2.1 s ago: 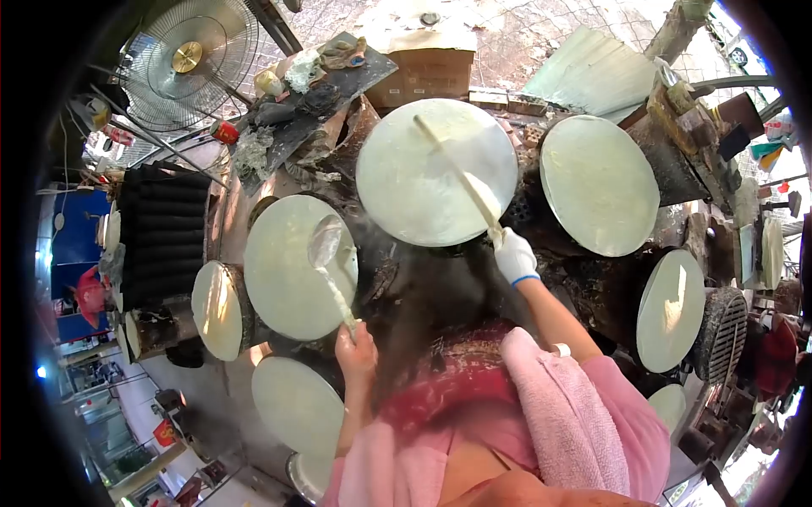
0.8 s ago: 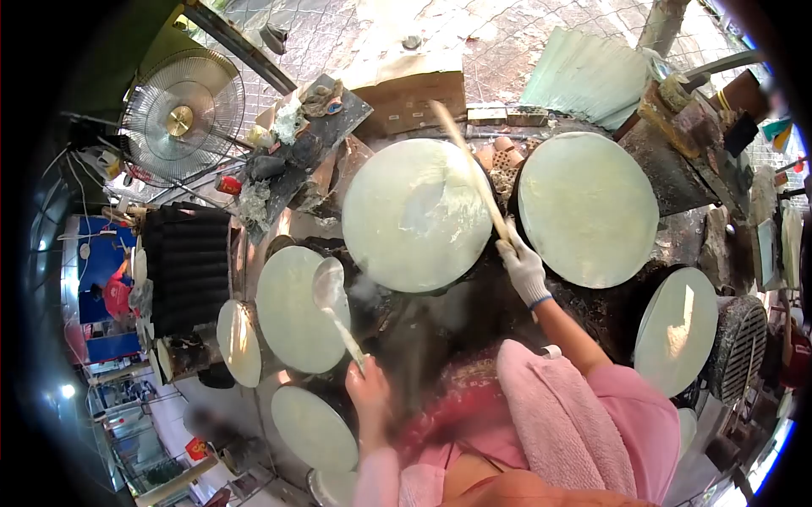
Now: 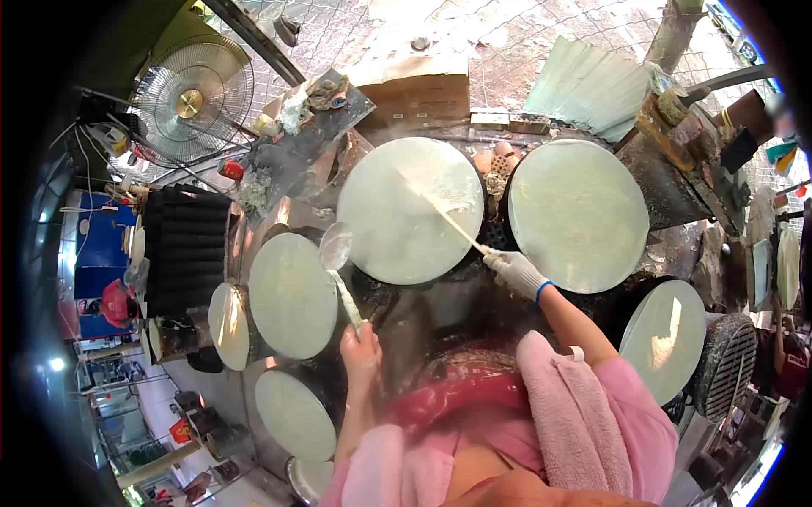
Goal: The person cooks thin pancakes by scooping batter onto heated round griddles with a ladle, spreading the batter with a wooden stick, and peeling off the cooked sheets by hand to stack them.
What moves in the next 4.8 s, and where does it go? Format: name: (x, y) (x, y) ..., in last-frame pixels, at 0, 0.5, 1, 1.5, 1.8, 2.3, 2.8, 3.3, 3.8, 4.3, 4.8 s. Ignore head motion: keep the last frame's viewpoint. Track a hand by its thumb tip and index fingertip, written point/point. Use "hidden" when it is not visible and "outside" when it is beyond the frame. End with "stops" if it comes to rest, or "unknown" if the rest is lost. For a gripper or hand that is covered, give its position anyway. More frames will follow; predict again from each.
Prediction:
metal ladle: (340, 279) (367, 205) (353, 265) (316, 246) (334, 232) (601, 358) (675, 381) (684, 425) (687, 411) (684, 333) (677, 366)
flat wooden spreading stick: (450, 221) (437, 247) (415, 244) (372, 283) (450, 314) (676, 419) outside outside (679, 506) (753, 467) (746, 361)
thin round pancake: (635, 464) (635, 464) (635, 464) (635, 464) (635, 464) (635, 464) (635, 464) (634, 465) (648, 474) (695, 470) (754, 378)
left hand: (366, 321)/(370, 328) (374, 221)/(372, 229) (363, 274)/(365, 283) (301, 267)/(313, 267) (320, 259)/(326, 273) (569, 359)/(583, 380) (665, 377)/(660, 392) (679, 425)/(671, 434) (682, 410)/(677, 421) (676, 337)/(671, 347) (662, 385)/(661, 393)
right hand: (488, 261)/(485, 252) (482, 296)/(488, 279) (424, 305)/(433, 294) (405, 323)/(415, 305) (473, 371)/(485, 354) (632, 450)/(641, 456) outside outside outside (721, 490)/(724, 487) (743, 391)/(750, 381)

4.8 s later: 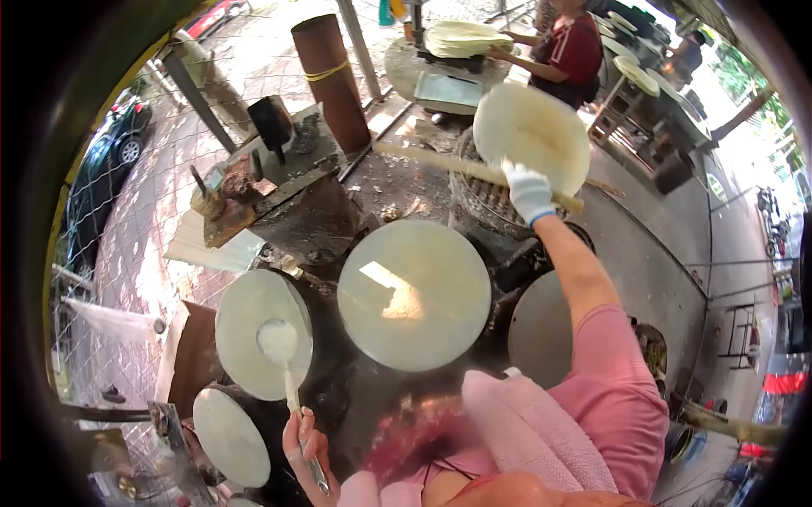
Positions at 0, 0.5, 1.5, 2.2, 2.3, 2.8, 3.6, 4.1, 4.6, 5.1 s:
metal ladle: (291, 388) (277, 376) (225, 376) (261, 338) (279, 337) (357, 352) (397, 334) (409, 326) (386, 342) (322, 373)
flat wooden spreading stick: (472, 170) (309, 234) (234, 400) (274, 371) (292, 372) (369, 393) (398, 381) (404, 378) (365, 386) (312, 418)
thin round pancake: (533, 137) (519, 170) stops
brown oiling rag pad: (237, 183) (237, 183) (235, 178) (498, 340) (523, 343) (537, 261) (599, 261) (619, 290) (590, 405) (510, 374)
left hand: (290, 417)/(306, 416) (276, 398)/(296, 397) (227, 396)/(235, 394) (246, 354)/(256, 357) (260, 354)/(274, 357) (330, 381)/(353, 385) (364, 368)/(402, 357) (371, 365)/(410, 352) (344, 360)/(374, 370) (283, 404)/(312, 394)
right hand: (517, 177)/(506, 162) (387, 284)/(384, 254) (232, 196)/(227, 187) (495, 339)/(522, 309) (508, 346)/(546, 314) (533, 273)/(536, 253) (600, 265)/(609, 250) (618, 288)/(636, 275) (585, 401)/(609, 408) (501, 374)/(506, 371)

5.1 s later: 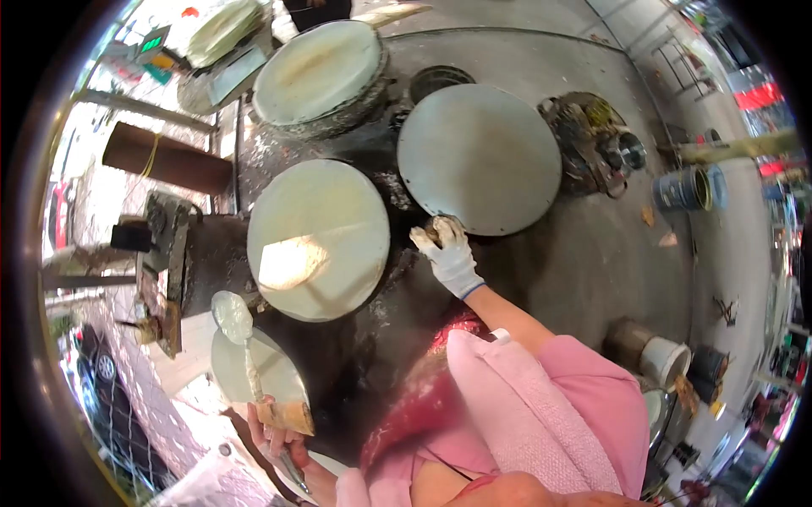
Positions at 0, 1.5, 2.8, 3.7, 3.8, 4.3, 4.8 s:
metal ladle: (251, 370) (238, 451) (280, 485) (274, 475) (283, 467) (294, 467) (299, 485)
flat wooden spreading stick: (277, 414) (268, 463) (309, 492) (300, 477) (312, 469) (326, 475) (327, 481)
thin round pancake: (318, 240) (318, 240) (318, 240) (261, 105) (250, 84) (320, 71) (296, 84)
brown oiling rag pad: (439, 231) (339, 282) (153, 305) stops
left hand: (243, 420)/(260, 394) (251, 470)/(256, 463) (293, 502)/(295, 492) (294, 501)/(290, 490) (309, 491)/(294, 479) (331, 503)/(308, 491) (321, 504)/(315, 491)
right hand: (424, 239)/(419, 232) (320, 307)/(309, 269) (289, 320)/(267, 305) (185, 80)/(177, 68) (196, 36)/(192, 31) (366, 42)/(369, 37) (264, 211)/(249, 198)

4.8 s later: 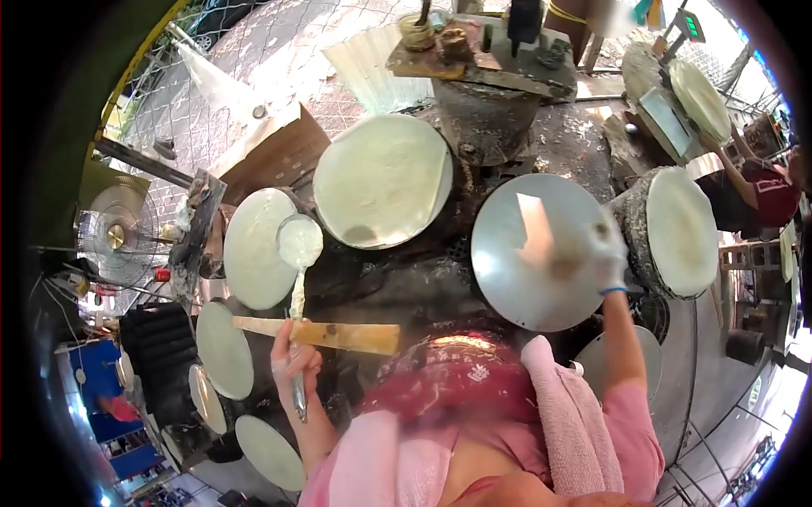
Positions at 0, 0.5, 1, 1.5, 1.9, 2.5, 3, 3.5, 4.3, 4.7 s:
metal ladle: (298, 294) (234, 287) (230, 278) (281, 281) (305, 341) (310, 443) outside outside outside outside
flat wooden spreading stick: (320, 333) (247, 317) (241, 307) (287, 316) (312, 374) (345, 463) outside (318, 485) outside outside
thin round pancake: (382, 180) (376, 181) (343, 163) (691, 242) (688, 231) (682, 236) stops
left hand: (280, 325)/(301, 321) (227, 309)/(240, 307) (220, 301)/(232, 302) (256, 318)/(262, 297) (289, 365)/(296, 344) (315, 468)/(328, 462) outside outside outside outside
right hand: (593, 228)/(604, 209) (418, 171)/(433, 154) (355, 146)/(374, 124) (727, 204)/(722, 170) (678, 238)/(678, 223) (603, 266)/(619, 234) outside (362, 505)/(357, 498) outside outside

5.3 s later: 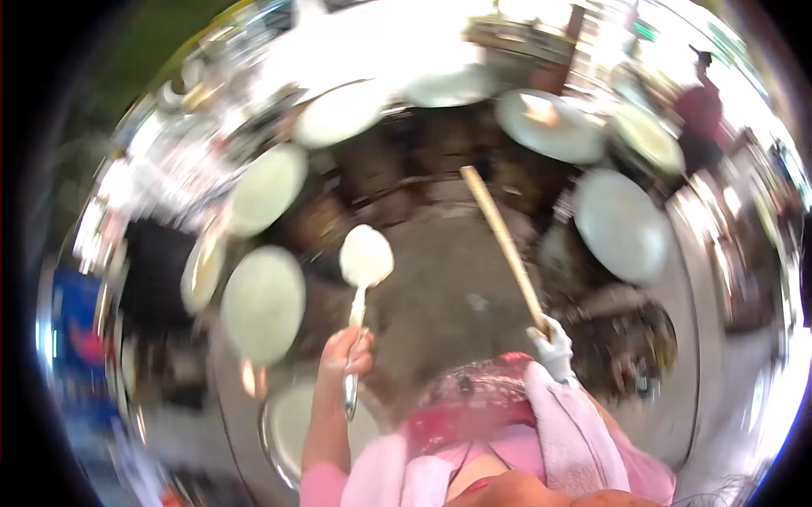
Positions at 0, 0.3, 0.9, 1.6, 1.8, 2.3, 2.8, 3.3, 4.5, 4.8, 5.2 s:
metal ladle: (358, 304) (542, 245) (656, 230) (611, 160) (604, 140) (615, 143) (581, 148) (573, 152) (574, 218) (589, 151) (532, 123)
flat wooden spreading stick: (507, 250) (626, 302) (659, 265) (643, 224) (655, 243) (645, 220) (638, 214) (653, 212) (623, 247) (623, 201) (607, 235)
left hand: (350, 325)/(367, 336) (522, 252)/(530, 268) (657, 238)/(653, 244) (599, 165)/(594, 167) (596, 153)/(590, 155) (610, 155)/(607, 157) (577, 164)/(571, 167) (569, 171)/(563, 171) (555, 224)/(552, 218) (573, 163)/(570, 163) (519, 135)/(517, 136)
right hand: (533, 332)/(542, 318) (605, 364)/(618, 359) (639, 302)/(653, 303) (622, 248)/(624, 253) (636, 267)/(641, 273) (638, 257)/(635, 258) (650, 260)/(649, 257) (663, 255)/(663, 250) (644, 293)/(642, 285) (601, 213)/(595, 214) (584, 236)/(576, 241)

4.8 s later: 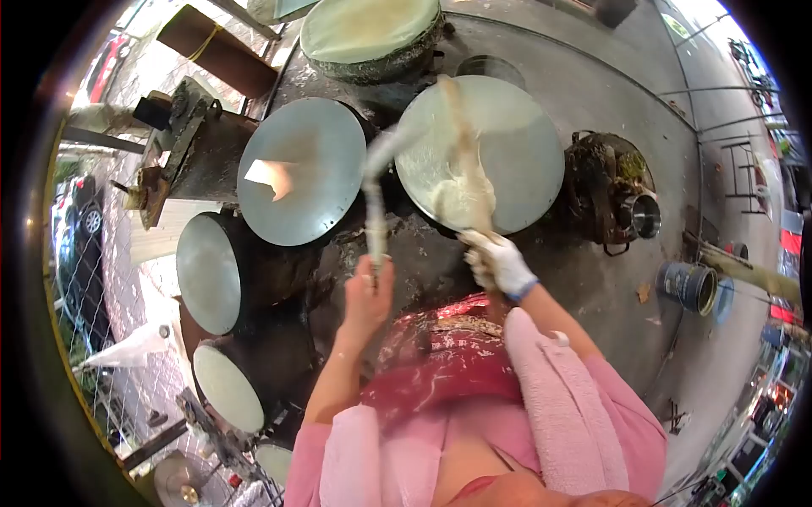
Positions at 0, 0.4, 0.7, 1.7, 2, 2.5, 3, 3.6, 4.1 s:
metal ladle: (374, 209) (298, 274) (316, 279) (398, 288) (389, 291) (439, 245) (429, 184) (452, 199) (407, 184)
flat wooden spreading stick: (469, 177) (489, 205) (457, 194) (533, 132) (534, 120) (564, 176) (547, 175) (496, 187) (512, 204)
left hand: (389, 264)/(385, 263) (316, 310)/(318, 314) (336, 314)/(340, 316) (422, 320)/(423, 323) (414, 326)/(415, 328) (460, 285)/(459, 294) (444, 219)/(442, 230) (462, 206)/(463, 216) (388, 220)/(409, 224)
right hand: (471, 235)/(466, 242) (475, 243)/(474, 252) (485, 256)/(492, 261) (576, 175)/(580, 159) (546, 134)/(546, 109) (589, 223)/(583, 209) (576, 222)/(568, 210) (513, 257)/(514, 243) (530, 253)/(533, 237)

